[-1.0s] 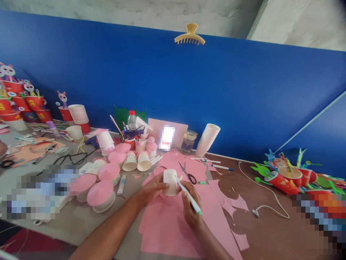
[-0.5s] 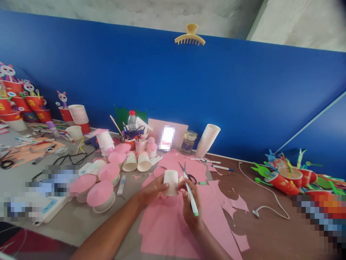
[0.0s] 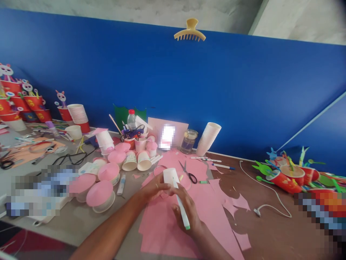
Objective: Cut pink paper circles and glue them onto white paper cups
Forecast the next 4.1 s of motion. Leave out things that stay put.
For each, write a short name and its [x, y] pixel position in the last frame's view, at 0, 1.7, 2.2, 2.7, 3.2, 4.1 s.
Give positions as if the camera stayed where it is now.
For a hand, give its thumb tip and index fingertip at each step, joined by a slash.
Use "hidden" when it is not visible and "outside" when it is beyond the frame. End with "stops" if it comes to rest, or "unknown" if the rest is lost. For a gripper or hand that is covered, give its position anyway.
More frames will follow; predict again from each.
white pen with green end: [182, 208] [167, 235] [189, 211] [188, 209] [188, 208] [192, 206]
right hand: [174, 206]/[171, 190] [158, 239]/[153, 221] [180, 202]/[175, 190] [180, 198]/[175, 189] [179, 196]/[174, 189] [183, 194]/[179, 187]

